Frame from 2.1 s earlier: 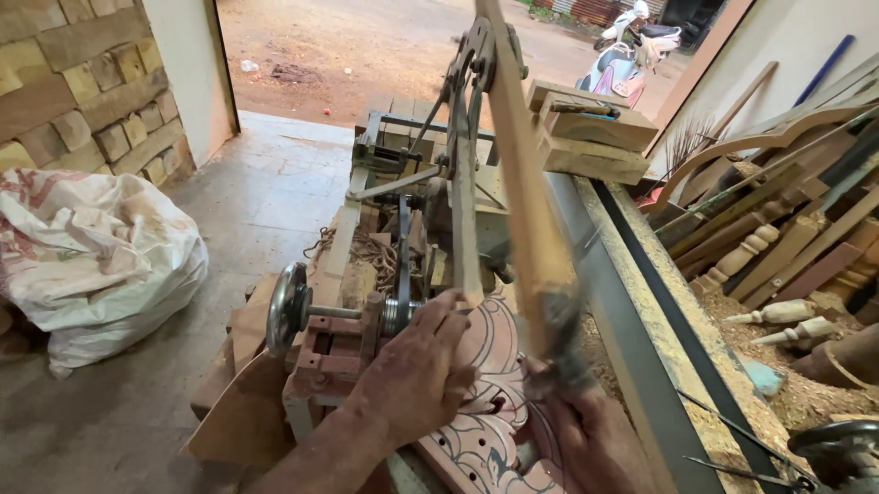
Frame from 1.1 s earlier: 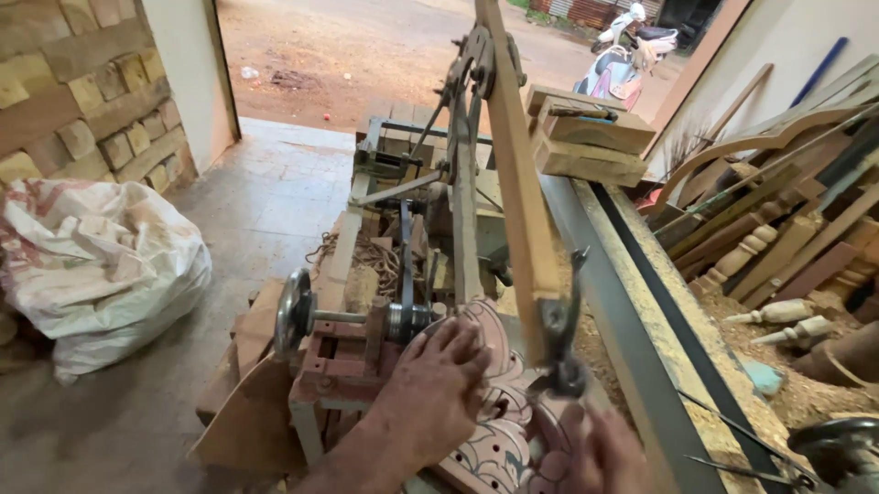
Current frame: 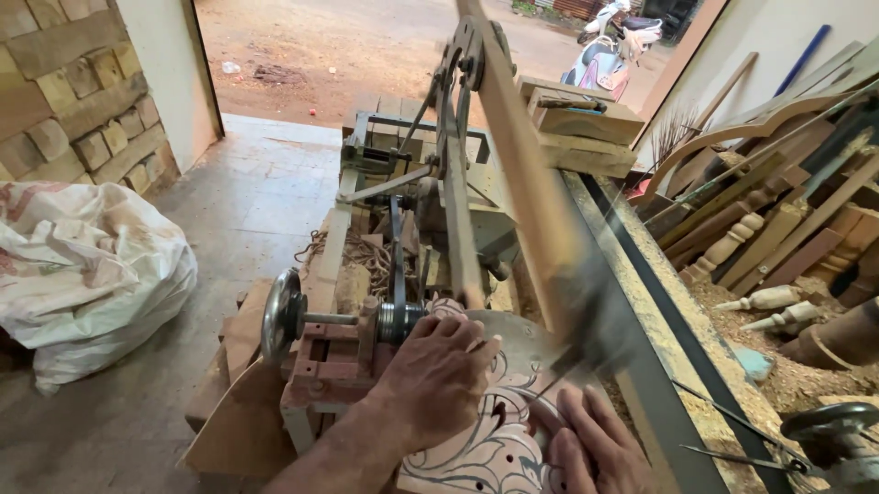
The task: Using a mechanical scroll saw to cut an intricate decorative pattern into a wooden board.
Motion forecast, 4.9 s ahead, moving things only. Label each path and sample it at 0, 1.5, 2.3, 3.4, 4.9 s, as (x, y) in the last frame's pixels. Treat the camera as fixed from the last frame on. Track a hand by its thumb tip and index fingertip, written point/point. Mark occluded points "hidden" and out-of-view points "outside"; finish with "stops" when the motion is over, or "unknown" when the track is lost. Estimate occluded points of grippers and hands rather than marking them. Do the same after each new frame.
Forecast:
left hand: (485, 371)/(489, 343) (469, 384)/(462, 343) (472, 367)/(474, 333) (488, 351)/(500, 345) (466, 387)/(457, 369)
right hand: (565, 434)/(568, 400) (562, 403)/(546, 375) (564, 414)/(555, 378) (567, 434)/(573, 404) (551, 383)/(538, 357)

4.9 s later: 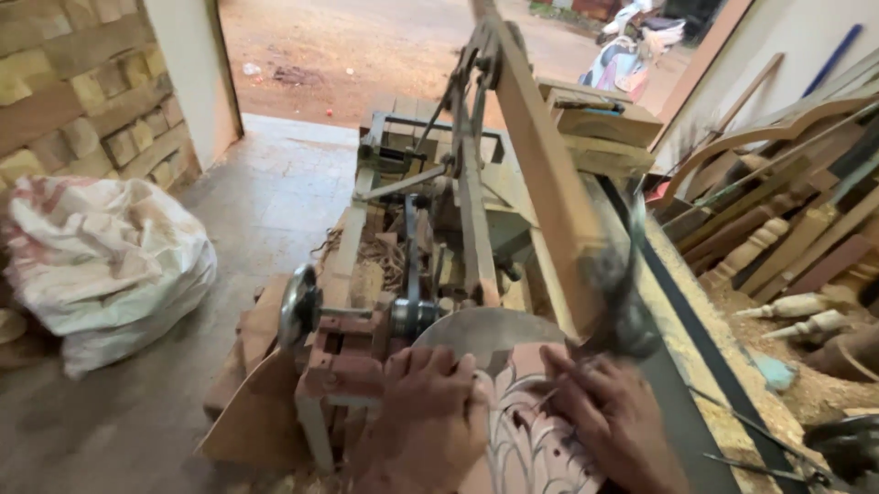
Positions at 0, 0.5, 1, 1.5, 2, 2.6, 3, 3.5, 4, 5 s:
patterned wooden board: (514, 432) (520, 430) (527, 422) (523, 416) (527, 412) (524, 410) (518, 410) (522, 413) (527, 417) (517, 405)
left hand: (484, 385)/(476, 368) (478, 401)/(460, 370) (484, 416)/(457, 381) (491, 411)/(458, 377) (488, 409)/(456, 381) (475, 401)/(449, 376) (476, 400)/(453, 373) (471, 413)/(449, 367) (480, 425)/(459, 385) (507, 441)/(491, 414)
right hand: (569, 385)/(556, 359) (552, 360)/(533, 334) (554, 359)/(544, 337) (541, 344)/(538, 327) (518, 368)/(549, 328) (527, 354)/(541, 328) (526, 349)/(541, 339) (525, 351)/(544, 339) (530, 333)/(535, 344) (542, 328)/(542, 327)

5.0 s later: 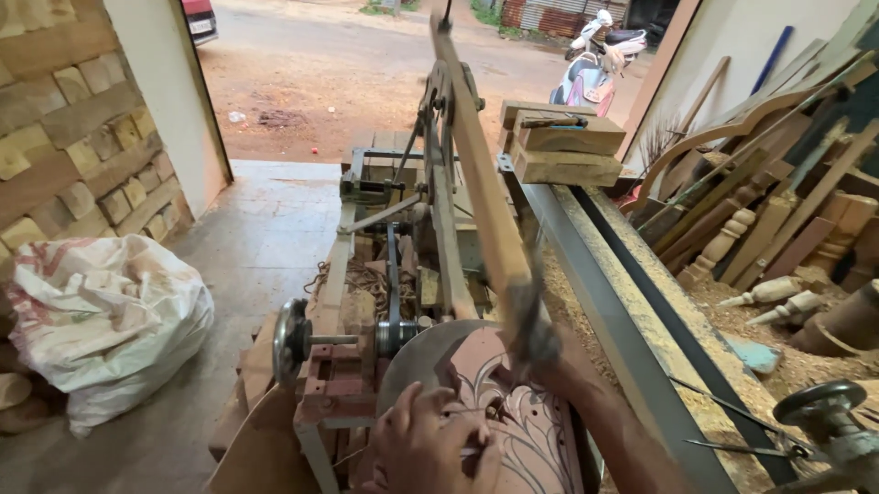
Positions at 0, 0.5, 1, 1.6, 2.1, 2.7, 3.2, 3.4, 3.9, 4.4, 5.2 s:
patterned wooden board: (497, 419) (497, 442) (498, 435) (488, 433) (493, 433) (487, 437) (488, 434) (492, 437) (489, 433) stops
left hand: (486, 454)/(470, 429) (423, 456)/(357, 426) (459, 460)/(407, 393) (444, 413)/(381, 375) (449, 384)/(420, 351) (483, 394)/(474, 336) (487, 367)/(498, 342) (491, 381)/(506, 347) (490, 379)/(500, 343) (488, 375)/(493, 339) (480, 369)/(483, 339)
right hand: (518, 341)/(519, 341) (572, 380)/(570, 374) (599, 414)/(608, 375) (566, 445)/(577, 428) (553, 473)/(571, 461) (543, 400)/(551, 380) (552, 406)/(565, 390) (560, 426)/(578, 392) (563, 426)/(579, 389) (562, 416)/(574, 382) (561, 413)/(574, 385)

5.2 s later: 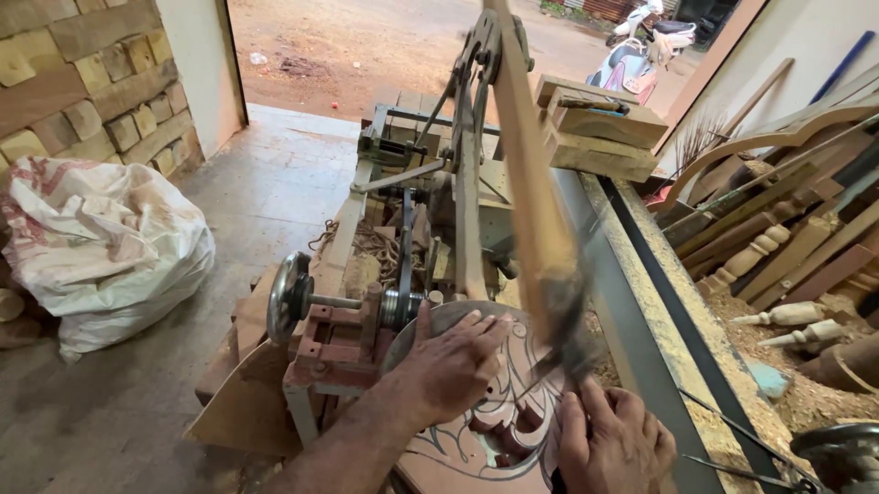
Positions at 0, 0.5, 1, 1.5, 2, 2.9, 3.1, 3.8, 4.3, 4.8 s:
patterned wooden board: (494, 412) (492, 414) (492, 411) (494, 412) (496, 410) (497, 404) (497, 404) (498, 402) (486, 399) (473, 393)
left hand: (498, 348)/(502, 318) (490, 349)/(501, 318) (490, 349)/(500, 314) (489, 349)/(492, 312) (487, 348)/(491, 310) (475, 348)/(478, 318) (478, 346)/(479, 308) (477, 343)/(477, 305) (473, 344)/(488, 317) (465, 347)/(476, 314)
right hand: (571, 404)/(587, 377) (570, 403)/(582, 371) (571, 397)/(581, 371) (570, 392)/(578, 372) (566, 384)/(573, 364) (564, 382)/(565, 358) (565, 381)/(565, 361) (562, 374)/(567, 358) (557, 379)/(568, 341) (537, 432)/(544, 362)

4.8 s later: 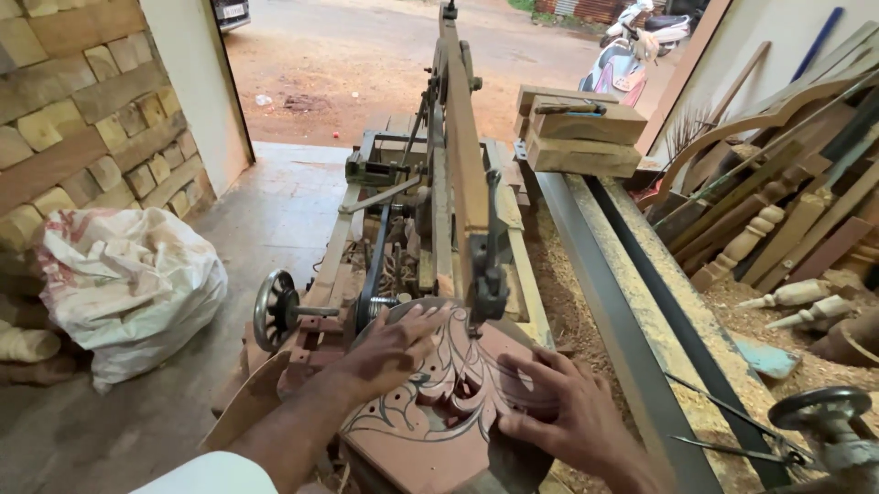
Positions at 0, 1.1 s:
patterned wooden board: (446, 391) (489, 372)
left hand: (436, 349)/(447, 318) (395, 427)/(397, 408)
right hand: (504, 421)/(512, 356) (544, 459)/(547, 442)

